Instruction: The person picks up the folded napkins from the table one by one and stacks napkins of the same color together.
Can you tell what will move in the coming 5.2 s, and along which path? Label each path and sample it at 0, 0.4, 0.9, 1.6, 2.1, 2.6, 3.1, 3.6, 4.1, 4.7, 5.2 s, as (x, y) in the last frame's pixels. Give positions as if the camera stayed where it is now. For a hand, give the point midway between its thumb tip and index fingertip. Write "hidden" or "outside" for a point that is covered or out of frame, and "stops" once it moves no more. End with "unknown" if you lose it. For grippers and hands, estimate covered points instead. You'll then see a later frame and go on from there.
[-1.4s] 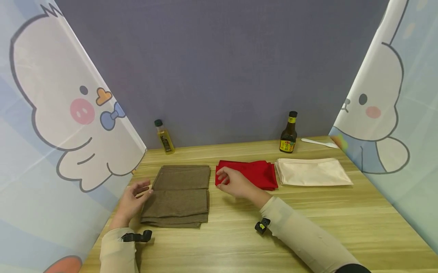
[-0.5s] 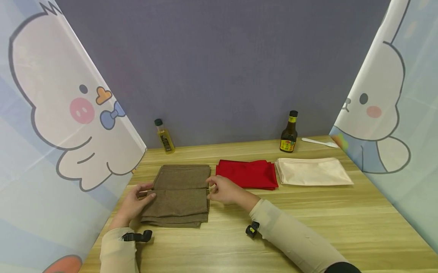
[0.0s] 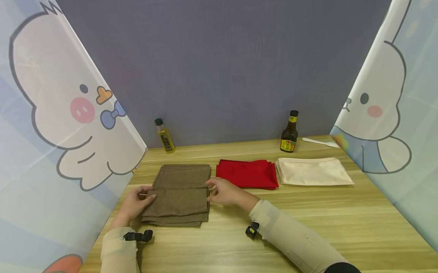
folded brown napkins: (177, 206) (179, 206) (182, 209) (184, 211) (184, 212) (184, 212) (184, 209) (185, 206) (185, 202) (185, 194) (186, 188)
left hand: (149, 196) (153, 197) (157, 199) (163, 204) (163, 204) (161, 203) (160, 201) (159, 197) (157, 191) (153, 184) (152, 182)
right hand: (204, 196) (205, 198) (208, 199) (209, 203) (209, 205) (210, 206) (211, 202) (210, 197) (208, 191) (208, 184) (209, 177)

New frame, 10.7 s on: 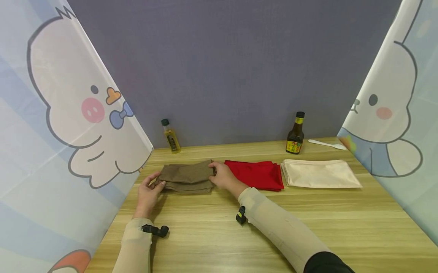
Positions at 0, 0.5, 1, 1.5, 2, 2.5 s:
left hand: (158, 180) (160, 183) (159, 182) (158, 182) (157, 180) (168, 177)
right hand: (206, 173) (208, 175) (208, 176) (209, 175) (216, 173) (233, 175)

